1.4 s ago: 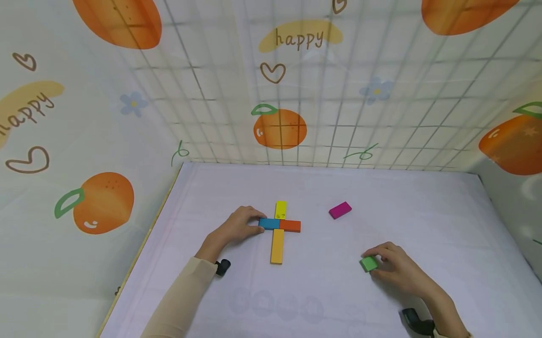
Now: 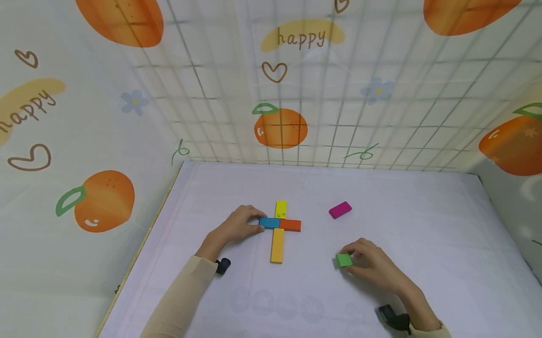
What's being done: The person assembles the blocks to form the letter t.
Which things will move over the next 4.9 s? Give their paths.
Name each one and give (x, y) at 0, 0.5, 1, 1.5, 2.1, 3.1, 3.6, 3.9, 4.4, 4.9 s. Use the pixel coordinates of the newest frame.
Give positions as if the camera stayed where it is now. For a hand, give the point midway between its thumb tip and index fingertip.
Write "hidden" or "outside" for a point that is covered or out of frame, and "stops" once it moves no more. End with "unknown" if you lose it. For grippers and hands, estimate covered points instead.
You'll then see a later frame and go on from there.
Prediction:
green square block: (344, 260) (325, 260) (309, 259) (299, 260) (288, 268) (282, 272) stops
right hand: (341, 261) (324, 262) (306, 261) (296, 262) (284, 271) (279, 276) (279, 275) (279, 275) (284, 268) (304, 252)

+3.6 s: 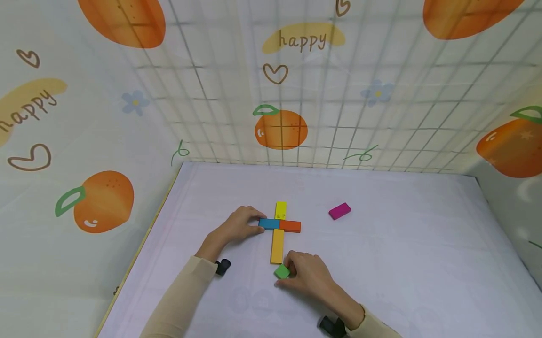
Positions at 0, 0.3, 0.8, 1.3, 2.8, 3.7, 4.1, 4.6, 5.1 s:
right hand: (279, 276) (279, 276) (285, 269) (304, 253) (342, 206) (339, 211) (339, 211) (340, 211) (338, 220)

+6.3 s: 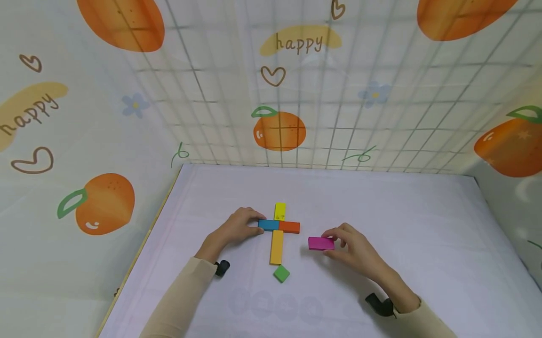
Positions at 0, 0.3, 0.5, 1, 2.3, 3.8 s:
magenta rectangular block: (321, 243) (317, 252) (314, 257) (309, 271) (301, 280) (301, 280)
right hand: (322, 246) (317, 255) (314, 260) (308, 274) (301, 283) (304, 279)

